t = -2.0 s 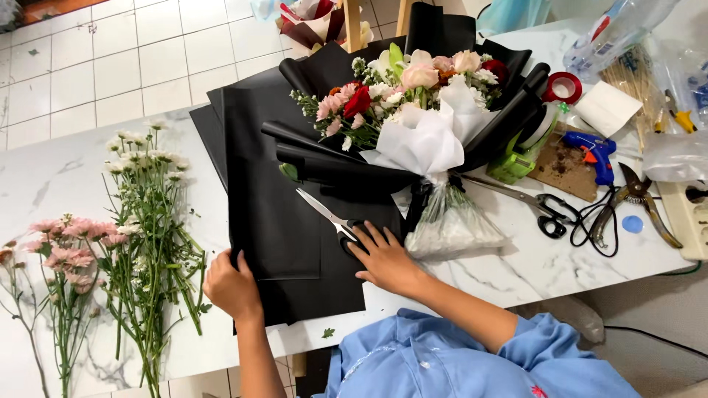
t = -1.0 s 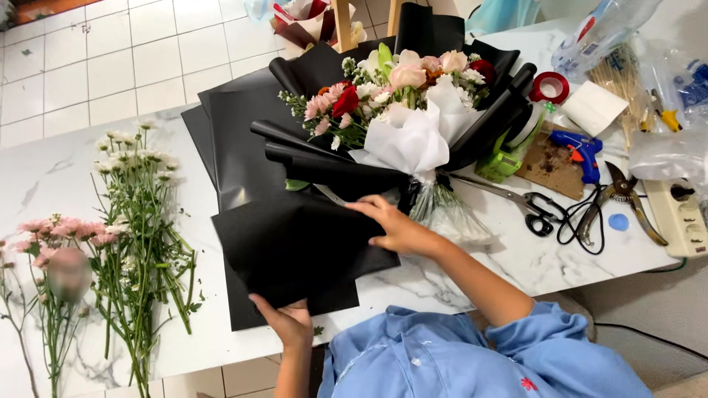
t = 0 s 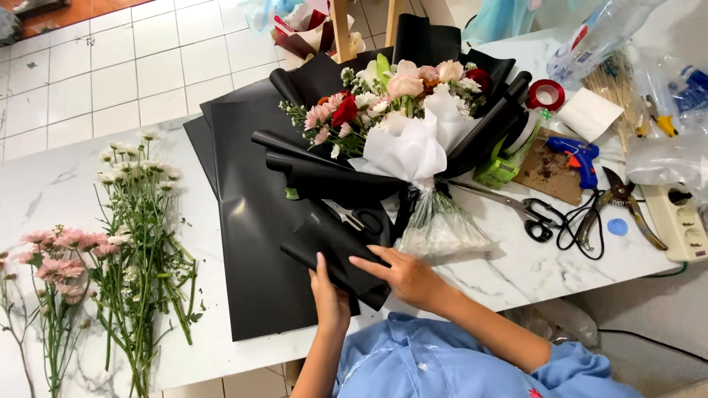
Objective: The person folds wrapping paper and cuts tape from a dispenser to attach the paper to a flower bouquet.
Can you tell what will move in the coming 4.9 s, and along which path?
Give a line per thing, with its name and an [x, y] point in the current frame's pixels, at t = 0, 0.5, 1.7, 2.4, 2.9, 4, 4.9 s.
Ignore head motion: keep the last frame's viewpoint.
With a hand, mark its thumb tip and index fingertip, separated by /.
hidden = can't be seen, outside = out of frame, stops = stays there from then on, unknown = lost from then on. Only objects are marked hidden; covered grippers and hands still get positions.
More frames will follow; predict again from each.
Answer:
small black wrapping paper sheet: [335, 256] [353, 236] [363, 231] [367, 231] [368, 230] [351, 228] [352, 227]
left hand: [318, 255]/[315, 240] [355, 228]/[332, 218] [374, 235]/[372, 232] [381, 237]/[376, 234] [382, 241]/[378, 235] [362, 237]/[360, 233] [366, 239]/[362, 234]
right hand: [397, 272]/[354, 260] [370, 261]/[361, 229] [388, 242]/[401, 210] [388, 242]/[400, 206] [390, 243]/[402, 205] [373, 244]/[390, 205] [370, 242]/[385, 203]

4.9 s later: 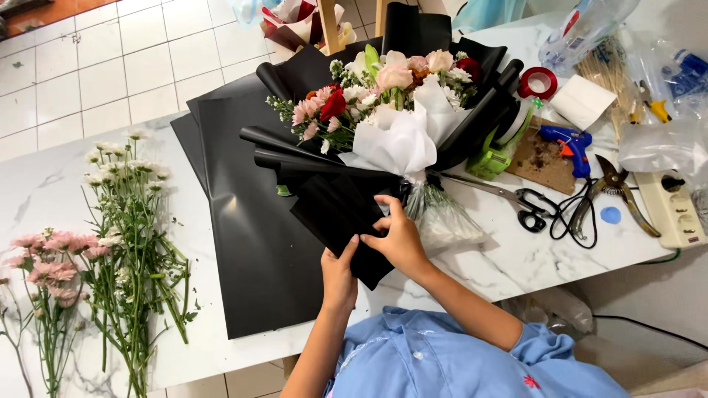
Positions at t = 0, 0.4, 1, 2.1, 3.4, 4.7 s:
small black wrapping paper sheet: [343, 223] [333, 224] [329, 223] [335, 220] [330, 215] [326, 198]
left hand: [358, 235]/[353, 230] [347, 231]/[344, 229] [350, 235]/[343, 227] [361, 238]/[355, 229] [347, 229]/[346, 227] [356, 210]/[354, 209]
right hand: [362, 238]/[376, 199] [356, 238]/[373, 196] [365, 241]/[373, 203] [361, 229]/[370, 229] [502, 150]/[499, 153] [366, 229]/[371, 195]

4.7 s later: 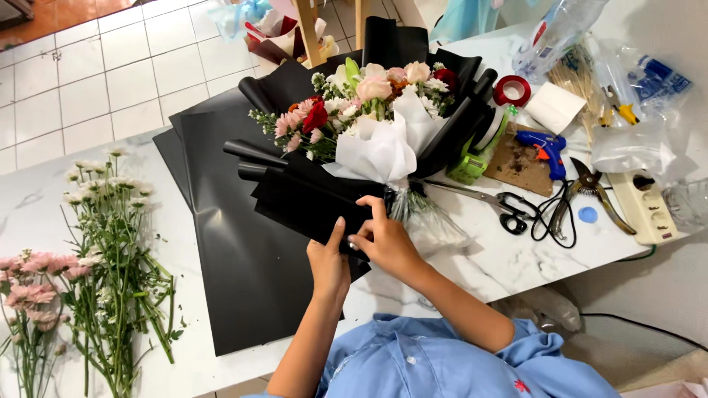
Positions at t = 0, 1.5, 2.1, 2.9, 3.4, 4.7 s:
small black wrapping paper sheet: [312, 208] [322, 223] [324, 222] [331, 217] [345, 212] [325, 226]
piece of clear tape: hidden [495, 165] [473, 180] [458, 190] [380, 200] [384, 203]
left hand: [342, 218]/[340, 217] [339, 235]/[338, 227] [340, 233]/[338, 226] [348, 227]/[345, 218] [363, 231]/[362, 228] [349, 232]/[348, 221]
right hand: [353, 237]/[356, 203] [498, 162]/[501, 166] [471, 177]/[472, 179] [457, 193]/[457, 189] [387, 219]/[374, 182] [381, 215]/[385, 210]

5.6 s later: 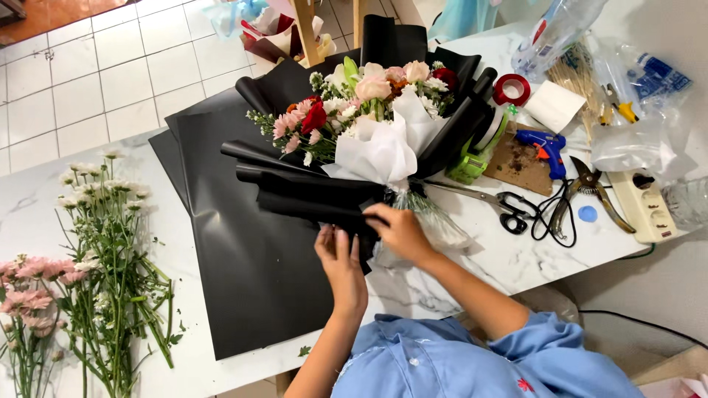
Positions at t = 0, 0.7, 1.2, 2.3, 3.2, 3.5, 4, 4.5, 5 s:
small black wrapping paper sheet: [319, 208] [339, 179] [324, 182] [295, 203] [295, 193] [295, 195] [296, 193] [297, 189] [296, 186]
wrapped flower bouquet: [374, 133] [375, 129] [368, 136] [351, 143] [351, 143] [353, 143] [352, 142] [353, 141] [358, 143]
left hand: [340, 229]/[328, 224] [366, 211]/[356, 206] [343, 212]/[338, 201] [341, 221]/[333, 217] [343, 204]/[292, 201] [346, 214]/[298, 195] [339, 214]/[305, 200] [347, 212]/[313, 199] [329, 223]/[327, 225]
right hand: [367, 221]/[362, 213] [394, 191]/[401, 190] [371, 212]/[378, 205] [354, 212]/[355, 207] [349, 211]/[348, 207] [350, 210]/[350, 207] [351, 207]/[351, 205] [350, 206]/[352, 203] [350, 219]/[353, 215]

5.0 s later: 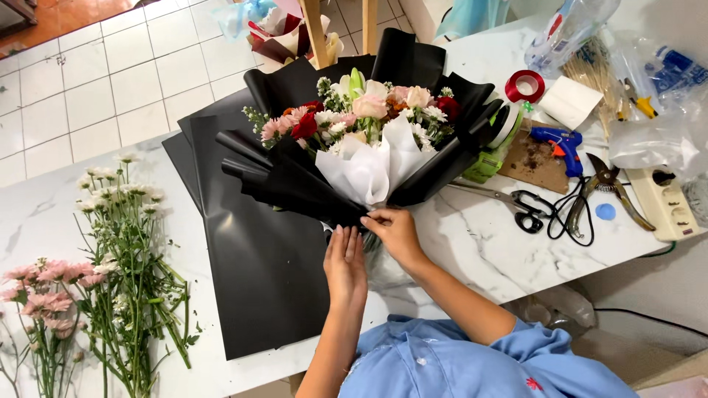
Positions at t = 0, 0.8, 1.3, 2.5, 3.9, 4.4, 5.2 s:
small black wrapping paper sheet: [308, 188] [308, 192] [312, 189] [304, 196] [310, 189] [316, 187] [323, 203]
left hand: [341, 225]/[339, 227] [341, 224]/[341, 223] [322, 228]/[330, 221] [352, 225]/[358, 228] [357, 222]/[349, 215] [358, 223]/[350, 217] [366, 231]/[362, 223]
right hand: [361, 220]/[364, 216] [356, 225]/[358, 224] [355, 227]/[357, 222] [356, 222]/[358, 218] [368, 229]/[358, 216] [403, 214]/[390, 209] [360, 234]/[361, 209]

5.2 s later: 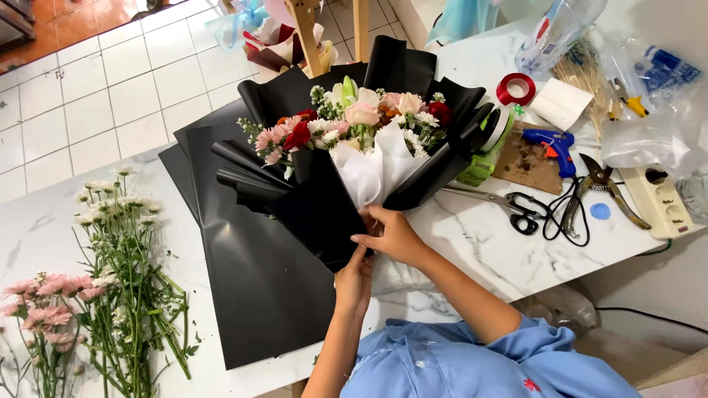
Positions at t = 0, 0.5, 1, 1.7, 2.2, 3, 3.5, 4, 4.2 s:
small black wrapping paper sheet: [319, 210] [326, 196] [316, 194] [318, 194] [317, 195] [319, 196] [330, 197] [336, 193] [330, 193]
piece of clear tape: hidden hidden hidden [478, 178] [482, 175] [424, 220] [362, 242] [357, 232] [362, 223]
left hand: [362, 237]/[359, 229] [363, 239]/[366, 233] [358, 236]/[363, 236] [357, 237]/[362, 238] [357, 237]/[361, 238] [360, 238]/[364, 239] [369, 240]/[372, 242] [368, 239]/[366, 228] [359, 232]/[356, 225]
right hand: [356, 240]/[357, 215] [350, 228]/[356, 208] [492, 159]/[491, 160] [479, 179]/[479, 174] [481, 174]/[486, 174] [430, 224]/[422, 219] [370, 241]/[361, 241] [370, 239]/[352, 233] [366, 238]/[358, 211]

